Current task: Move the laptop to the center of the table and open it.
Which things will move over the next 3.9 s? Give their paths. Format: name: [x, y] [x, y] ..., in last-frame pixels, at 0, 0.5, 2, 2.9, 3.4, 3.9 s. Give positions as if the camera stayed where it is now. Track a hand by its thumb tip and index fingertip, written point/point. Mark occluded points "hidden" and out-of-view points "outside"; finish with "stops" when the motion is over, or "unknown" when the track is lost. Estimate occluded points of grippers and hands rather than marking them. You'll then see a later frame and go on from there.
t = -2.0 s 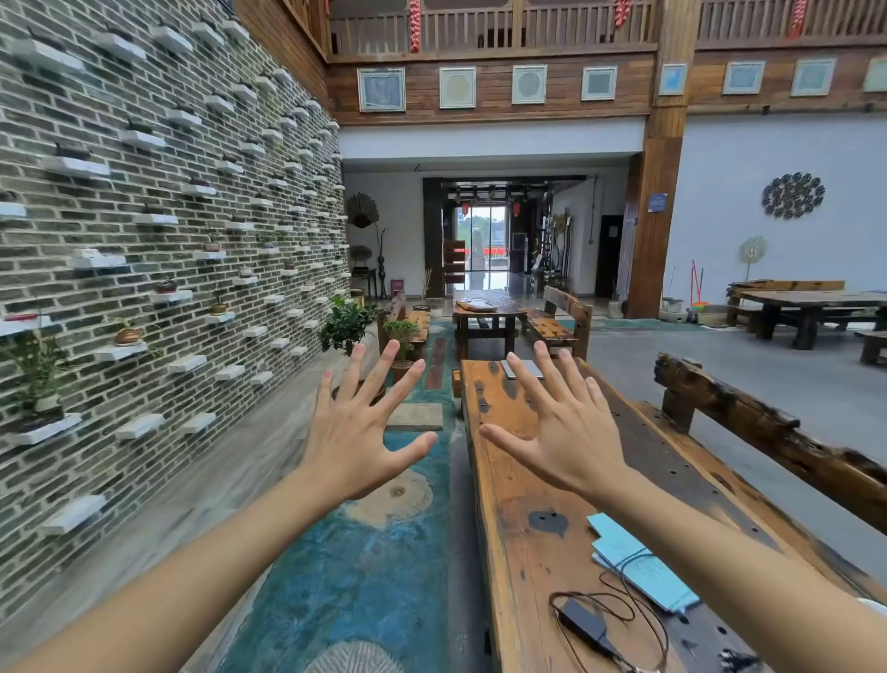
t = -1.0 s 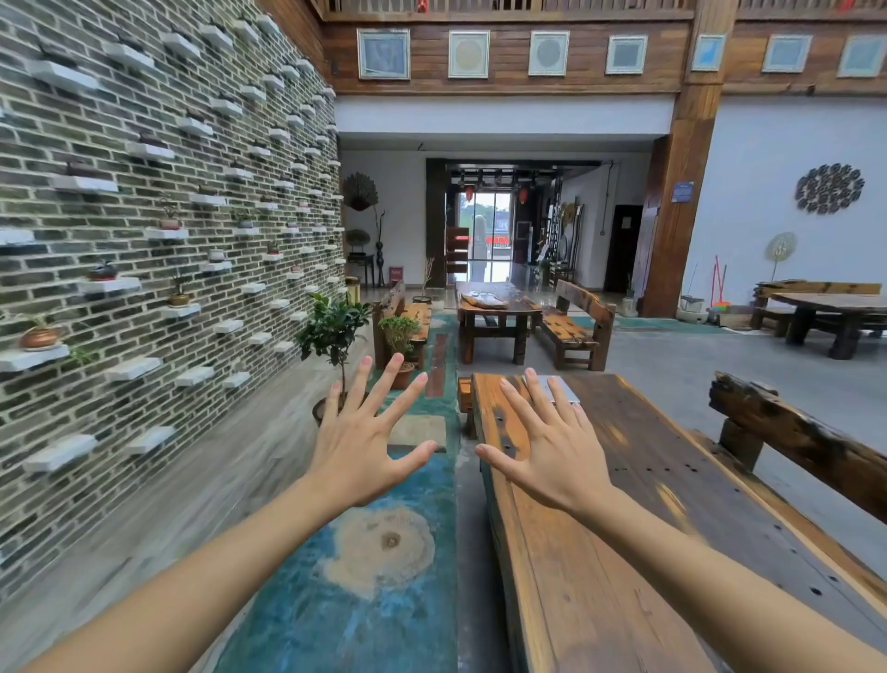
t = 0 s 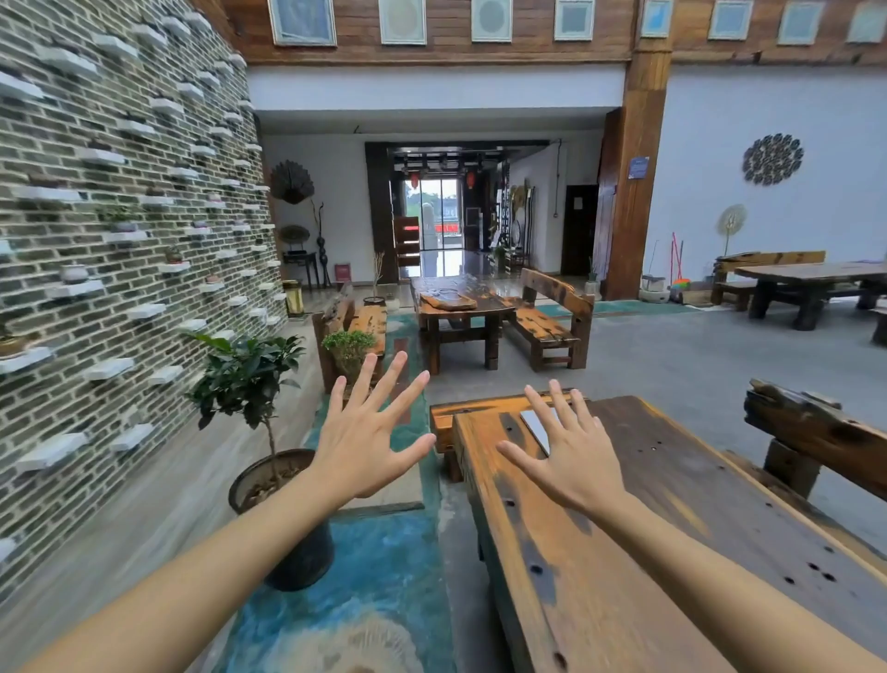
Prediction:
silver HP laptop: [543, 429] [543, 429] [543, 429] [560, 431] [561, 438] [556, 437]
left hand: [431, 434]/[423, 370] [427, 366]/[421, 331] [497, 365]/[500, 358] [550, 407]/[553, 405] [551, 413]/[552, 410] [544, 408]/[552, 408]
right hand: [503, 440]/[528, 384] [479, 373]/[496, 342] [526, 388]/[546, 387] [576, 429]/[600, 451] [579, 437]/[587, 458] [571, 440]/[579, 452]

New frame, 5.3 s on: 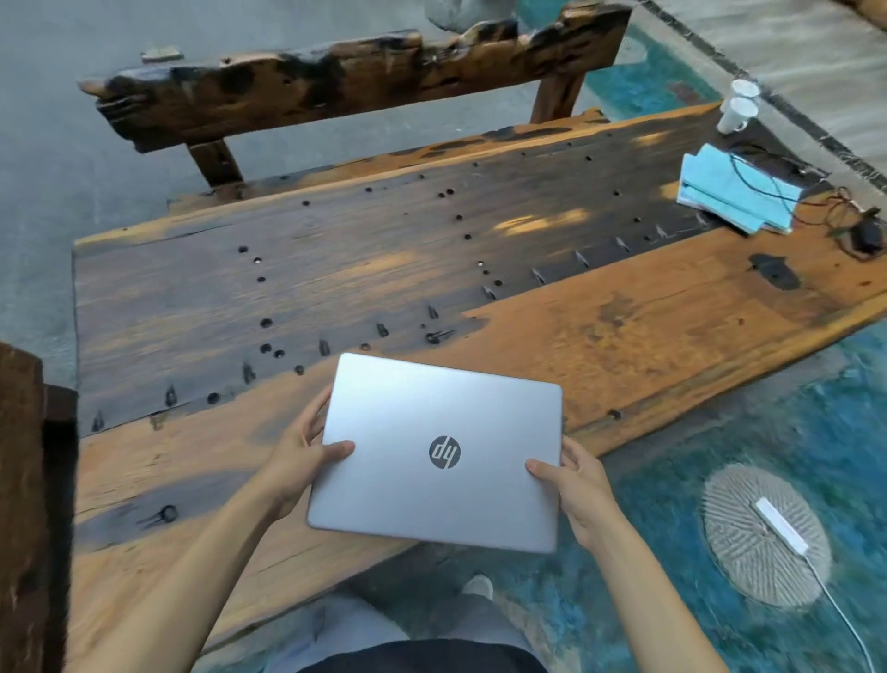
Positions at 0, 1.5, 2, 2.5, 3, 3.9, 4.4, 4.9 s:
silver HP laptop: [443, 452] [661, 294] [655, 267] [659, 266] [653, 276] [660, 266] [654, 270] [663, 262]
left hand: [354, 445]/[339, 384] [607, 295]/[582, 282] [608, 283]/[584, 275] [615, 283]/[603, 265] [609, 291]/[586, 283] [620, 290]/[600, 289] [609, 310]/[604, 313] [653, 315]/[621, 306]
right hand: [526, 470]/[541, 441] [719, 291]/[717, 281] [701, 252]/[696, 243] [699, 254]/[696, 242] [695, 255]/[691, 249] [693, 257]/[687, 231] [690, 312]/[644, 279] [702, 293]/[661, 274]

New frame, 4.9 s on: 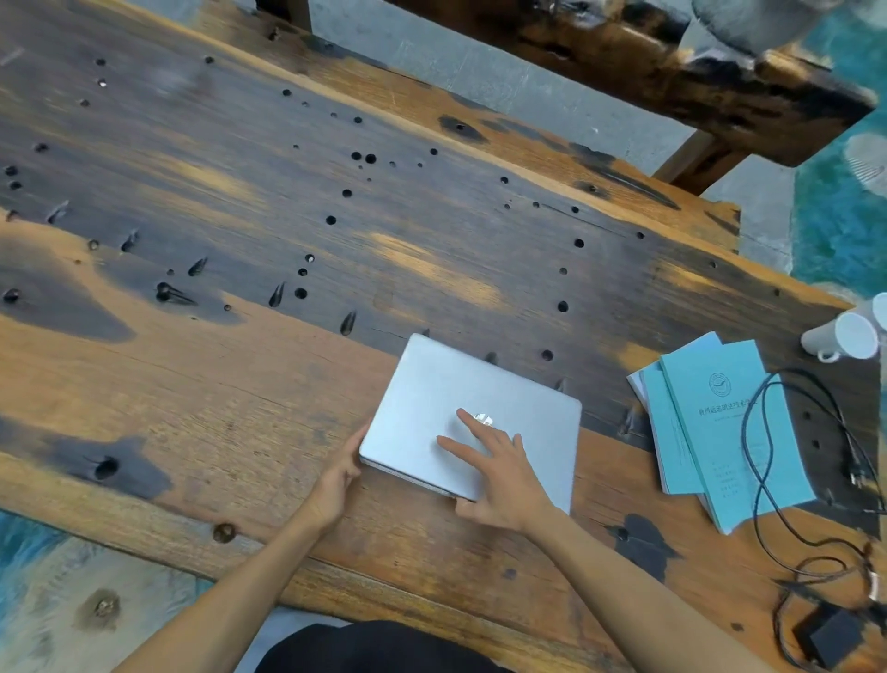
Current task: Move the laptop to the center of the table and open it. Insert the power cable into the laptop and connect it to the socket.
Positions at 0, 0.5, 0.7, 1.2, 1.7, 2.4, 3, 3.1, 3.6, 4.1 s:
silver HP laptop: [474, 426] [480, 431] [478, 431] [483, 398] [487, 392] [488, 391] [492, 384] stops
left hand: [363, 473]/[380, 429] [405, 512]/[418, 452] [393, 512]/[425, 459] [384, 461]/[426, 466] [391, 466]/[430, 461] [388, 471]/[430, 462] [421, 447]/[446, 407] [430, 444]/[450, 397] [477, 475]/[505, 424] [587, 601]/[606, 536]
right hand: [459, 503]/[440, 437] [497, 451]/[487, 408] [510, 420]/[513, 402] [538, 330]/[555, 291] [541, 281]/[566, 246] [542, 276]/[566, 242] [547, 328]/[575, 286] [545, 357]/[580, 316] [575, 508]/[618, 482] outside/[770, 652]

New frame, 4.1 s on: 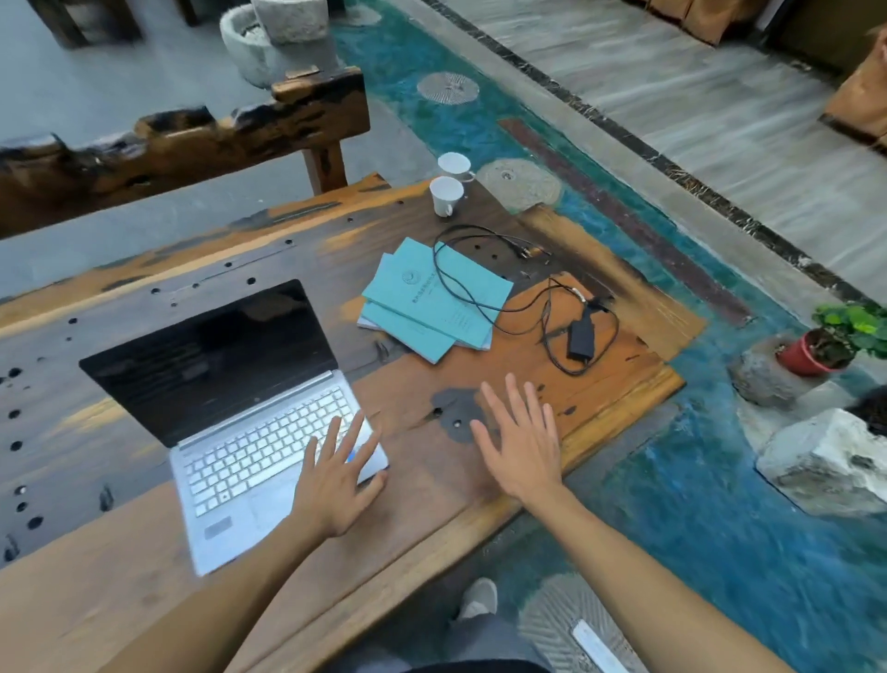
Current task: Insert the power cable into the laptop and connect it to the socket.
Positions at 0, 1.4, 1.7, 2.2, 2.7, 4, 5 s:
black power adapter with cable: [581, 337] [581, 337] [581, 337] [578, 352] [579, 359] [609, 288] [541, 296]
left hand: [384, 470]/[376, 424] [463, 282]/[448, 259] [469, 255]/[467, 224] [479, 226]/[489, 220] [486, 223]/[489, 223] [378, 191]/[379, 174] [243, 366]/[238, 362]
right hand: [479, 420]/[490, 382] [564, 280]/[568, 257] [547, 262]/[551, 243] [538, 244]/[542, 235] [548, 247]/[540, 248] [542, 233]/[539, 235] [364, 417]/[360, 415]

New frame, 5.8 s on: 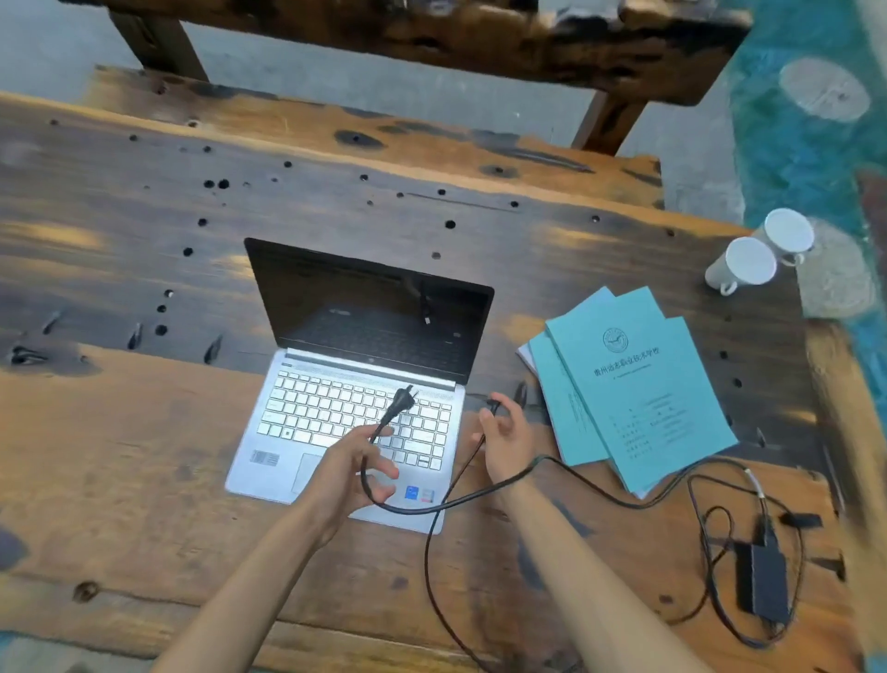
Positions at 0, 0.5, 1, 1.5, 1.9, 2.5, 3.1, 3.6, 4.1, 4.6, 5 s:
black power adapter with cable: [761, 579] [765, 549] [755, 534] [759, 541] [765, 548] [768, 555] [768, 550] [772, 556] [791, 588] [869, 649] outside
left hand: [378, 454]/[394, 437] [397, 421]/[414, 404] [411, 420]/[432, 385] [405, 424]/[420, 395] [407, 423]/[420, 394] [409, 426]/[420, 398] [409, 429]/[424, 399] [415, 419]/[424, 395] [428, 430]/[442, 443] [662, 529]/[688, 549] outside
right hand: [484, 413]/[488, 399] [480, 420]/[480, 410] [472, 415]/[478, 413] [480, 408]/[483, 402] [477, 405]/[480, 399] [478, 406]/[481, 400] [472, 408]/[489, 372] [470, 441]/[478, 416] [546, 495]/[521, 488] [678, 549]/[648, 550] [865, 631]/[786, 629]

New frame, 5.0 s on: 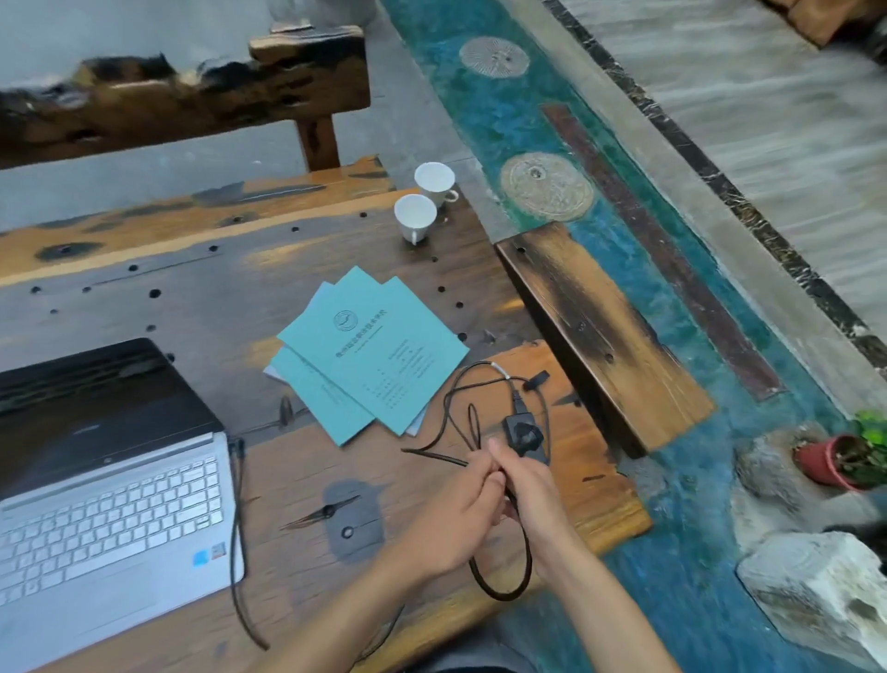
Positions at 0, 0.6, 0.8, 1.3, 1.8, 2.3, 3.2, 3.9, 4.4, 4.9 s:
black power adapter with cable: [524, 436] [561, 421] [562, 416] [551, 419] [516, 484] outside outside outside outside outside
left hand: [505, 470]/[513, 489] [507, 428]/[515, 424] [524, 429]/[509, 410] [549, 442]/[524, 411] [531, 496]/[523, 468] outside outside outside outside outside/[472, 671]
right hand: [492, 440]/[471, 471] [684, 387]/[669, 381] [714, 404]/[701, 394] [727, 456]/[709, 446] [715, 547]/[682, 533] outside outside outside outside outside

